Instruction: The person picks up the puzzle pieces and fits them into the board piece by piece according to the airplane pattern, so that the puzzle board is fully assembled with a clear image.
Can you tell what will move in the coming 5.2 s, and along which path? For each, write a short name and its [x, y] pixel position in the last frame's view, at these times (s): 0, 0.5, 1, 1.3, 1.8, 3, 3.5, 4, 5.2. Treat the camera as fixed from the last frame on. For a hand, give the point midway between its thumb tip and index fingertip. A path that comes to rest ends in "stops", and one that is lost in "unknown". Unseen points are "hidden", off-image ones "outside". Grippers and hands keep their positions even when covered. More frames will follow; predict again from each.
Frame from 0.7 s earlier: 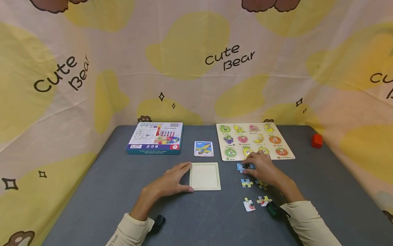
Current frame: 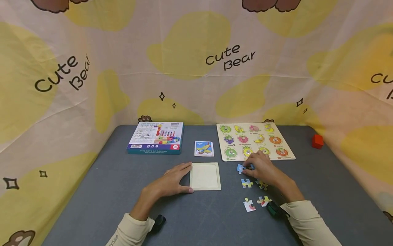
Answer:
light blue corner jigsaw piece: [241, 169] [225, 168] [206, 169] [199, 170] stops
right hand: [241, 171] [226, 170] [207, 170] [199, 171] [196, 169] [204, 170] [227, 169] [247, 168] [254, 170]

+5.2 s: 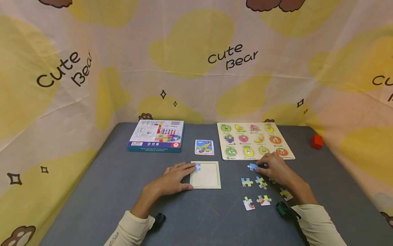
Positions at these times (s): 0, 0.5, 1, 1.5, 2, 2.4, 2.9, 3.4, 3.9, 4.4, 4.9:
blue sky edge jigsaw piece: [253, 167] [252, 167] [240, 165] [222, 164] [209, 166] [205, 166] stops
right hand: [254, 169] [252, 170] [242, 169] [223, 167] [210, 168] [205, 168] [204, 168] [204, 168] [203, 168] [204, 167] [211, 165]

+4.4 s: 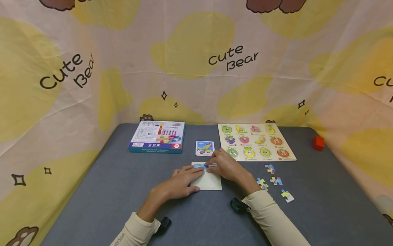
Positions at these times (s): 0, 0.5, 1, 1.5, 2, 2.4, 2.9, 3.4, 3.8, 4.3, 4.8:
blue and red corner jigsaw piece: [270, 169] [270, 169] [270, 169] [270, 169] [270, 168] [270, 168] [272, 169] [271, 169] [262, 170] [246, 167] [230, 167]
right hand: [204, 168] [212, 166] [242, 167] [262, 168] [267, 169] [269, 169] [269, 172] [269, 172] [260, 172] [245, 170] [228, 169]

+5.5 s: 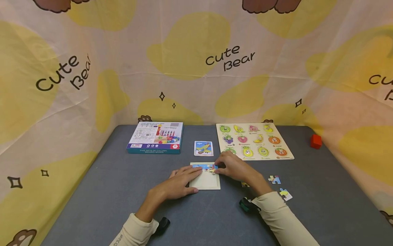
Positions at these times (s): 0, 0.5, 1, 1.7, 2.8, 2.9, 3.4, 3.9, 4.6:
left hand: [199, 180] [199, 180] [199, 180] [203, 180] [208, 180] [208, 180] [208, 181] [207, 180] [196, 179]
right hand: [213, 170] [210, 169] [210, 169] [210, 168] [230, 174] [234, 177] [245, 185] stops

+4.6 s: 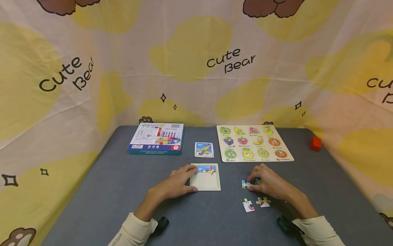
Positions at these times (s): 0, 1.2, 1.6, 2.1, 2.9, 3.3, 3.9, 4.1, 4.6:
blue and green edge jigsaw piece: [246, 184] [222, 178] [210, 177] [199, 177] stops
right hand: [245, 186] [222, 180] [209, 179] [199, 179] [196, 178] stops

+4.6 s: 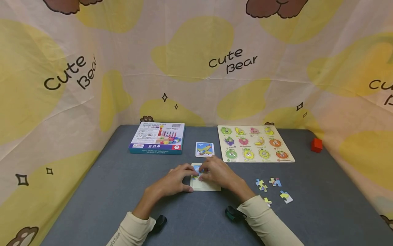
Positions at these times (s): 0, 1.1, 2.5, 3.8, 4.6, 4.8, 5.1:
yellow and blue center jigsaw piece: hidden hidden [262, 184] [257, 184] [229, 176] [222, 175] [213, 176]
right hand: [197, 176] [231, 180] [261, 185] [257, 187] [230, 179] [222, 178] [213, 177]

